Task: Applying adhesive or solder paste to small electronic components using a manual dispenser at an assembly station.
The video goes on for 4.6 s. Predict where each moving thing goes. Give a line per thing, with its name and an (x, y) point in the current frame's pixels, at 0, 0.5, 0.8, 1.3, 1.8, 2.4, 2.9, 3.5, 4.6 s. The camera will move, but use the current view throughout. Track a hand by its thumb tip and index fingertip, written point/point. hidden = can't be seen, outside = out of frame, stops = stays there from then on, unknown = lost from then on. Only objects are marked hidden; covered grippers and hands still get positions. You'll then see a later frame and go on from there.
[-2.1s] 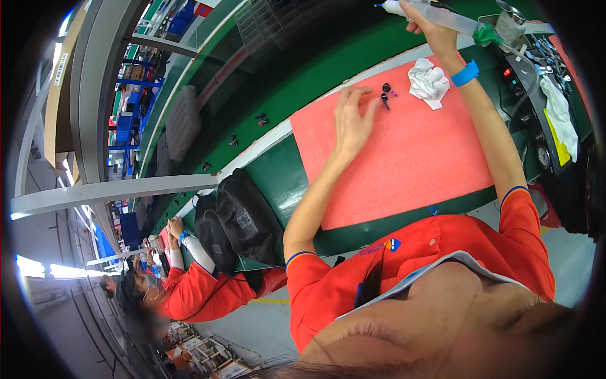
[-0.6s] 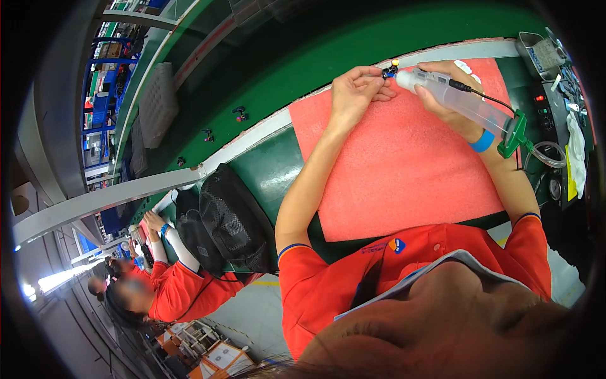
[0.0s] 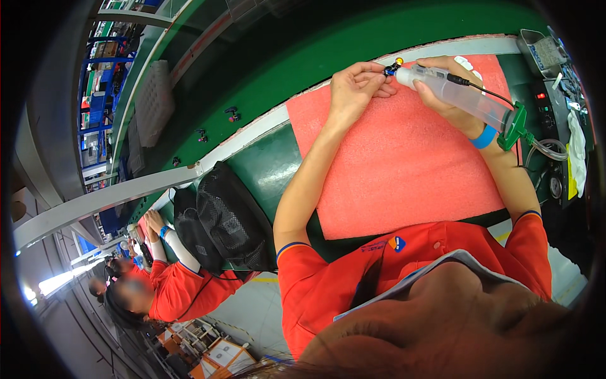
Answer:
clear syringe glue dispenser with blue tip: (456, 95) (462, 90) (480, 78) (463, 107) (461, 103) (469, 76) (467, 76) (466, 75) (465, 85)
pair of dark blue earbuds: (392, 68) (392, 69) (386, 82) (389, 82) (390, 84) (341, 49) (325, 55) stops
left hand: (382, 75)/(384, 70) (384, 76)/(384, 70) (383, 81)/(390, 75) (382, 79)/(386, 72) (384, 80)/(388, 73) (327, 46)/(329, 40) outside outside (376, 73)/(380, 70)
right hand: (421, 81)/(423, 62) (427, 79)/(428, 59) (456, 67)/(462, 41) (428, 89)/(432, 67) (425, 88)/(429, 69) (440, 54)/(443, 33) (441, 54)/(449, 29) (436, 53)/(445, 30) (436, 65)/(439, 37)

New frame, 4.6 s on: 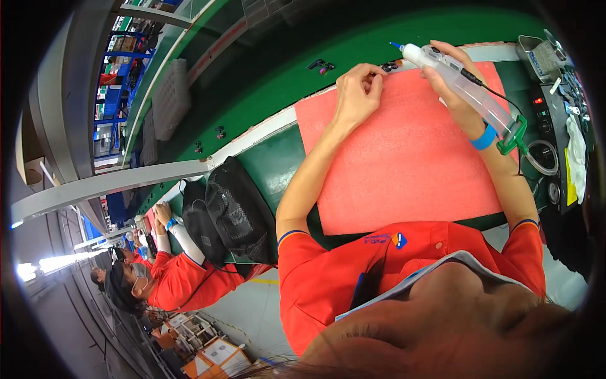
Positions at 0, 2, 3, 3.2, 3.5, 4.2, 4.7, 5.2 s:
clear syringe glue dispenser with blue tip: (458, 87) (454, 97) (457, 110) (457, 110) (456, 109) (457, 87) (451, 85) (447, 81)
pair of dark blue earbuds: (390, 66) (392, 75) (384, 84) (384, 86) (384, 86) (368, 52) (355, 47) (355, 47)
left hand: (378, 78)/(383, 75) (388, 81)/(389, 77) (384, 81)/(390, 76) (386, 82)/(390, 74) (387, 83)/(391, 76) (361, 47)/(359, 41) outside outside
right hand: (431, 68)/(433, 42) (420, 87)/(425, 69) (425, 93)/(429, 73) (424, 93)/(427, 74) (423, 92)/(426, 74) (431, 68)/(437, 42) (428, 67)/(432, 41) (425, 66)/(429, 40)

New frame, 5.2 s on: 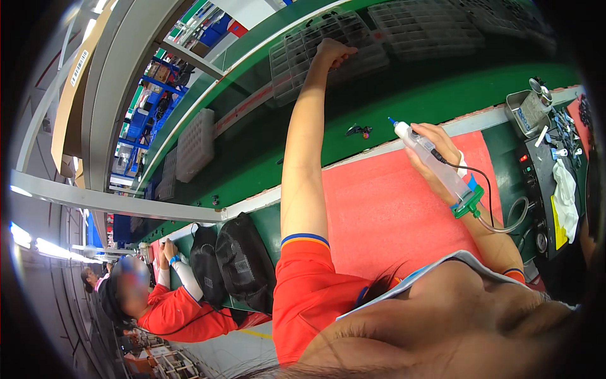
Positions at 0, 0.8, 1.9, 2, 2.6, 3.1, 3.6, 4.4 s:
clear syringe glue dispenser with blue tip: (432, 161) (445, 169) (442, 169) (442, 168) (445, 167) (458, 162) (443, 182) (440, 181)
left hand: (356, 49)/(348, 58) (386, 153)/(387, 151) (389, 158)/(388, 156) (389, 158)/(388, 156) (388, 159)/(388, 154) stops
right hand: (415, 150)/(419, 126) (419, 155)/(425, 136) (415, 158)/(419, 144) (415, 158)/(419, 144) (417, 158)/(421, 143) (432, 151)/(441, 127) (416, 168)/(420, 150) (415, 168)/(418, 153)

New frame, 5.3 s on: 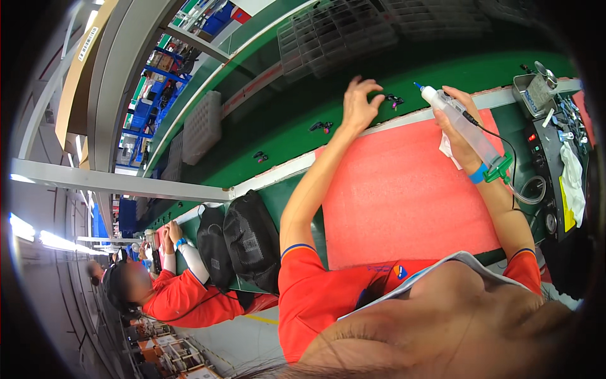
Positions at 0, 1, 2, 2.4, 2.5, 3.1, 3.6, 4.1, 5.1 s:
clear syringe glue dispenser with blue tip: hidden (456, 128) (461, 130) (458, 139) (459, 139) (455, 142) (456, 140) (458, 139) (465, 138)
left hand: (379, 92)/(378, 86) (369, 11)/(368, 10) (396, 131)/(399, 130) (398, 129)/(400, 125) (398, 130)/(401, 127) (398, 133)/(403, 131) (400, 133)/(404, 131) (400, 133)/(403, 130) (399, 130)/(397, 127)

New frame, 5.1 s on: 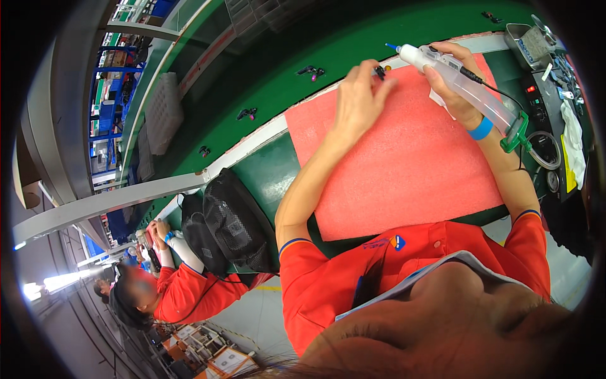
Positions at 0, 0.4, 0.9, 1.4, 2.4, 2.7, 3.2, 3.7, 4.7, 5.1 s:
clear syringe glue dispenser with blue tip: (460, 85) (466, 80) (467, 85) (457, 100) (452, 97) (453, 97) (454, 96) (452, 101) (449, 78) (445, 77)
pair of dark blue earbuds: (381, 71) (381, 69) (375, 88) (377, 74) (381, 77) (381, 78) (383, 76) (387, 60) (357, 44) (357, 44)
left hand: (378, 77)/(375, 74) (369, 70)/(368, 65) (372, 80)/(374, 76) (373, 72)/(370, 67) (374, 72)/(371, 70) (375, 73)/(372, 68) (378, 71)/(374, 67) (363, 53)/(358, 51) outside outside
right hand: (428, 67)/(436, 44) (431, 63)/(440, 41) (433, 67)/(442, 41) (422, 81)/(429, 58) (416, 82)/(422, 63) (417, 81)/(423, 63) (417, 81)/(423, 62) (421, 76)/(434, 51) (421, 58)/(428, 34) (418, 58)/(424, 34)

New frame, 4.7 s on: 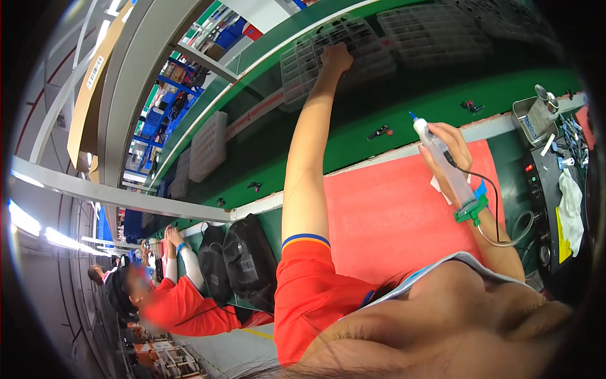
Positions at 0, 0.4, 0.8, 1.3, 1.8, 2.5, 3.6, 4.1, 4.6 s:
clear syringe glue dispenser with blue tip: (445, 165) (442, 164) (442, 167) (443, 166) (452, 167) (452, 171) (447, 176) (451, 175) (463, 164)
pair of dark blue earbuds: hidden hidden hidden (355, 48) (383, 155) (397, 155) (400, 156) (402, 159) (386, 159)
left hand: (347, 55)/(343, 52) (343, 51)/(337, 50) (353, 54)/(351, 50) (351, 52)/(353, 46) (381, 154)/(381, 156) (391, 157)/(391, 158) (393, 160)/(394, 159) (394, 161)/(395, 160) (384, 157)/(393, 154)
right hand: (426, 148)/(431, 126) (423, 147)/(429, 126) (424, 149)/(429, 127) (426, 149)/(431, 128) (425, 151)/(433, 125) (422, 162)/(427, 145) (418, 166)/(424, 151) (421, 165)/(425, 152) (443, 148)/(448, 126)

